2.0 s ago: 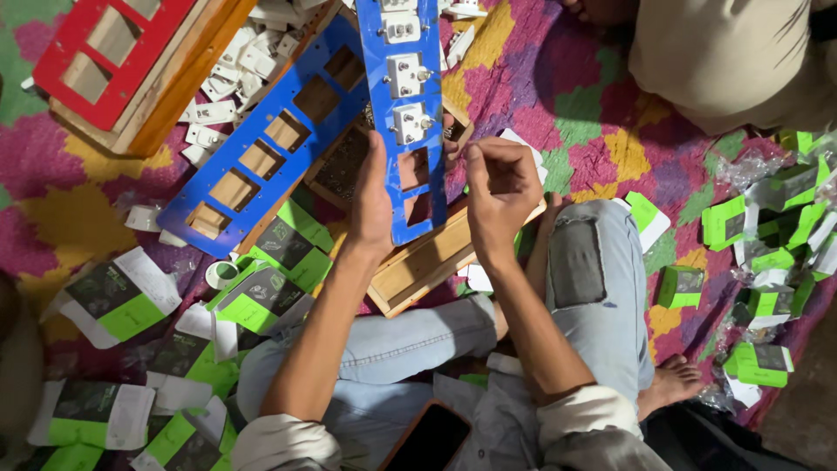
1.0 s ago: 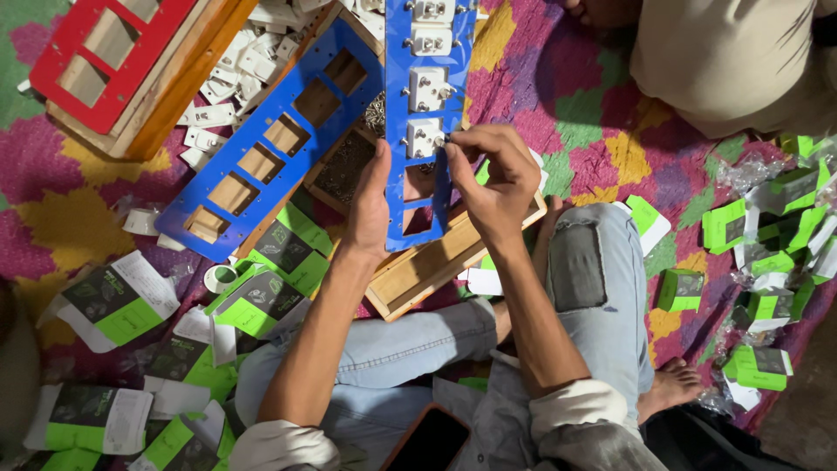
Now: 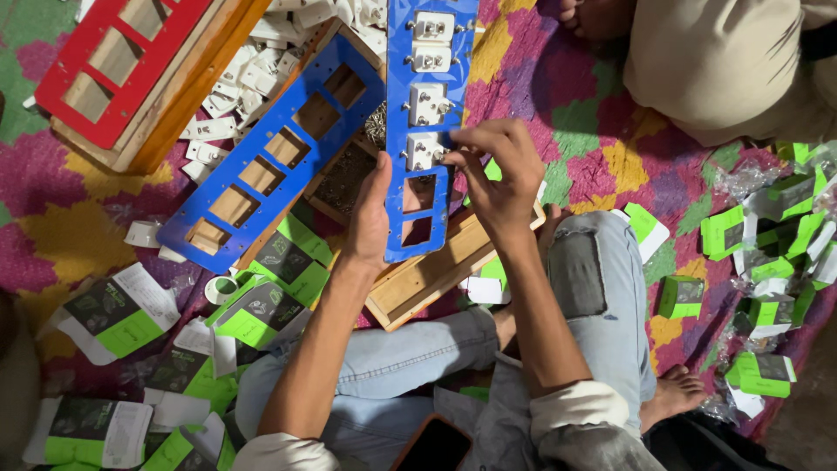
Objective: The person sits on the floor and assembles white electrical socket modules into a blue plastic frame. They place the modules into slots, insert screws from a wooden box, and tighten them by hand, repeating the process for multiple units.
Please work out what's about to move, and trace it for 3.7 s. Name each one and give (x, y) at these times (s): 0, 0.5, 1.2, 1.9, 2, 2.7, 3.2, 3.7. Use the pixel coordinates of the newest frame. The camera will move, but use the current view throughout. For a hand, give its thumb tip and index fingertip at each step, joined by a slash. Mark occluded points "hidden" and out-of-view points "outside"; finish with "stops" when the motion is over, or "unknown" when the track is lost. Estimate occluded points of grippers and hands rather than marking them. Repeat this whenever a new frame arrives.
blue plastic frame with white sockets: (426, 105) (421, 103) (421, 102) (412, 99) (405, 96) (398, 95) (399, 94) (483, 113)
left hand: (379, 154)/(437, 143) (372, 152)/(433, 137) (373, 151)/(431, 141) (366, 150)/(426, 139) (360, 147)/(421, 135) (353, 146)/(414, 129) (352, 149)/(415, 130) (471, 218)/(428, 152)
right hand: (445, 151)/(459, 133) (441, 152)/(454, 142) (447, 150)/(451, 140) (426, 196)/(443, 148) (417, 192)/(431, 167) (418, 200)/(446, 143) (412, 196)/(439, 142) (498, 142)/(497, 113)

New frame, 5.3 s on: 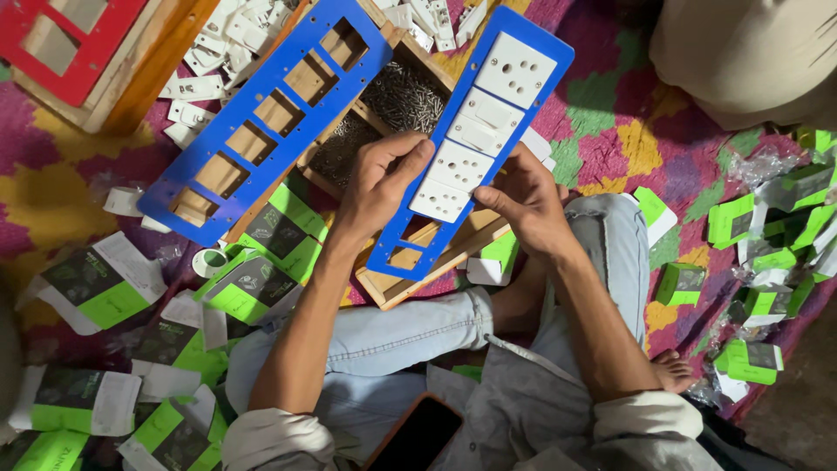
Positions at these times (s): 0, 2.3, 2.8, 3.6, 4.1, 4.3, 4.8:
blue plastic frame with white sockets: (471, 147) (483, 197) (472, 202) (469, 204) (476, 203) stops
small white switch module: hidden outside (489, 164) (443, 207) stops
left hand: (428, 146)/(440, 159) (428, 157)/(438, 170) (414, 168)/(437, 172) (420, 178)/(432, 177) (438, 215)/(422, 186) (440, 215)/(419, 188) (437, 215)/(416, 190)
right hand: (476, 192)/(480, 151) outside (491, 185)/(527, 168) (472, 197)/(453, 170) (438, 128)/(423, 97) (425, 120)/(417, 109) (471, 149)/(467, 132)

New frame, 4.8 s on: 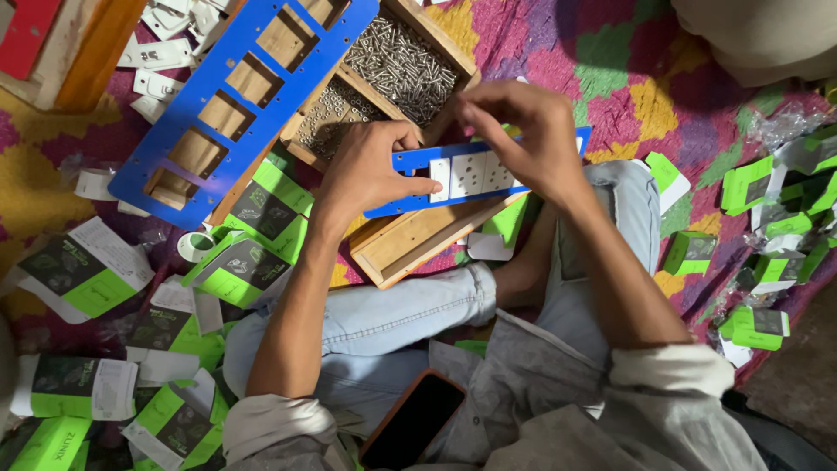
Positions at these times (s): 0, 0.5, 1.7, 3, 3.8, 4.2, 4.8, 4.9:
blue plastic frame with white sockets: (479, 174) (479, 171) (479, 170) (480, 172) (480, 168) (481, 161) (503, 152) (499, 151)
small white switch module: (439, 178) (441, 177) (441, 178) (443, 177) (447, 175) (446, 163) stops
left hand: (434, 187)/(411, 160) (432, 187)/(412, 161) (432, 184)/(411, 161) (434, 188)/(413, 160) (429, 180)/(414, 146) (436, 169)/(416, 134) (447, 160)/(438, 115) (442, 161)/(431, 120)
right hand: (469, 113)/(465, 94) (465, 185)/(461, 175) (456, 175)/(454, 159) (458, 168)/(460, 157) (458, 175)/(455, 161) (453, 155)/(448, 145) (444, 140)/(446, 128) (443, 144)/(439, 128)

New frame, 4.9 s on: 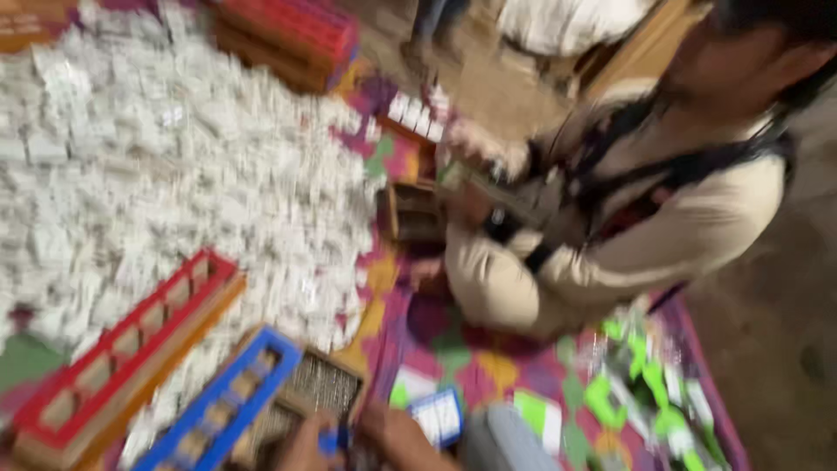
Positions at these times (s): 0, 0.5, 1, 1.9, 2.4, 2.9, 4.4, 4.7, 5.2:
blue plastic frame with white sockets: (399, 432) (392, 443) (388, 448) stops
small white switch module: (364, 450) (361, 460) (362, 465) outside stops
left hand: (360, 454)/(345, 425) (359, 469)/(342, 443) (360, 465)/(336, 438) outside/(338, 466) outside/(341, 466) outside/(342, 463) outside/(339, 464) outside/(340, 464) outside/(354, 437)
right hand: (356, 438)/(350, 426) (355, 448)/(355, 439) (363, 448)/(356, 437) (385, 456)/(376, 441) (377, 461)/(372, 446) (370, 463)/(373, 448) (366, 466)/(360, 436) (361, 461)/(358, 439) (370, 440)/(364, 427)

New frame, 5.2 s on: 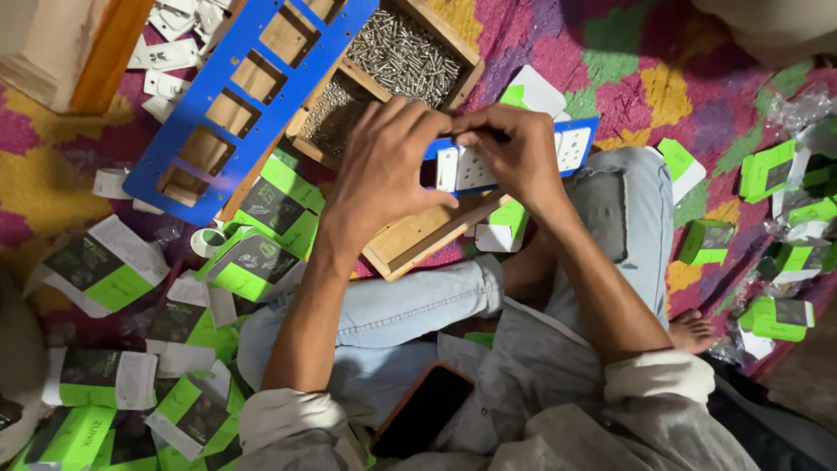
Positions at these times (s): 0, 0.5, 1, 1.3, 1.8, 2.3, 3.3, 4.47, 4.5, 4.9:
blue plastic frame with white sockets: (487, 164) (486, 157) (325, 26) (307, 17) (317, 10) (351, 8) outside (339, 8) (339, 8) (330, 8)
small white switch module: (447, 170) (447, 168) (381, 117) (323, 72) (334, 68) (353, 66) (324, 57) (353, 65) stops
left hand: (447, 201)/(445, 133) (437, 200)/(445, 139) (343, 112)/(332, 66) (299, 97)/(333, 39) (300, 80)/(343, 21) (303, 75)/(349, 40) (260, 61)/(328, 7) (296, 65)/(350, 58) (297, 65)/(350, 59) (290, 64)/(351, 50)
right hand: (463, 137)/(459, 120) (571, 74)/(576, 63) (606, 77)/(616, 77) (413, 151)/(409, 129) (332, 191)/(382, 48) (363, 141)/(392, 34) (399, 109)/(400, 102) (377, 62)/(380, 46) (377, 62)/(381, 46) (371, 80)/(383, 60)

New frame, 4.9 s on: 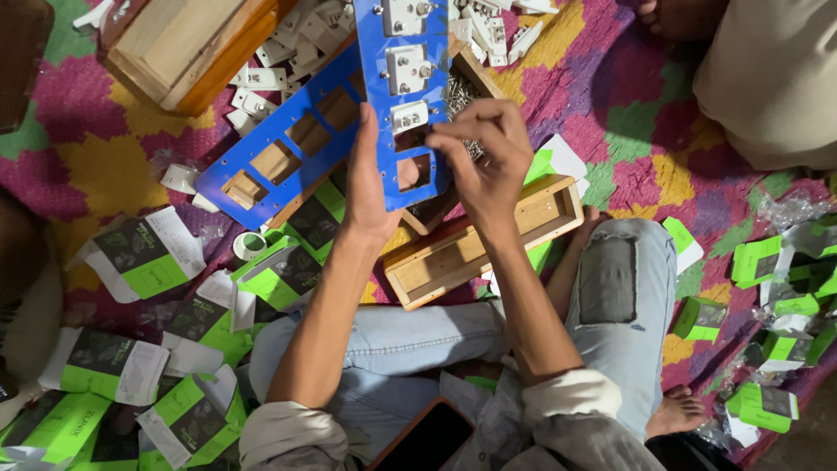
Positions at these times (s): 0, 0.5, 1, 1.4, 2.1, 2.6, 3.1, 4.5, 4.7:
blue plastic frame with white sockets: (405, 69) (396, 66) (391, 65) (391, 66) (397, 67) (440, 68) (420, 75) (406, 94) (407, 94)
small white switch module: (409, 116) (402, 113) (397, 113) (397, 115) (403, 115) (434, 123) (440, 151) (428, 161) (430, 162)
left hand: (363, 108)/(413, 104) (348, 104)/(421, 97) (339, 105)/(421, 94) (337, 105)/(420, 93) (344, 102)/(421, 89) (429, 153)/(415, 107) (457, 157)/(443, 112) (440, 154)/(420, 114) (441, 157)/(420, 118)
right hand: (430, 131)/(444, 117) (418, 171)/(441, 119) (415, 167)/(441, 117) (411, 169)/(438, 121) (414, 169)/(439, 116) (421, 196)/(455, 106) (463, 191)/(473, 126) (474, 163)/(478, 159) (467, 158)/(473, 155)

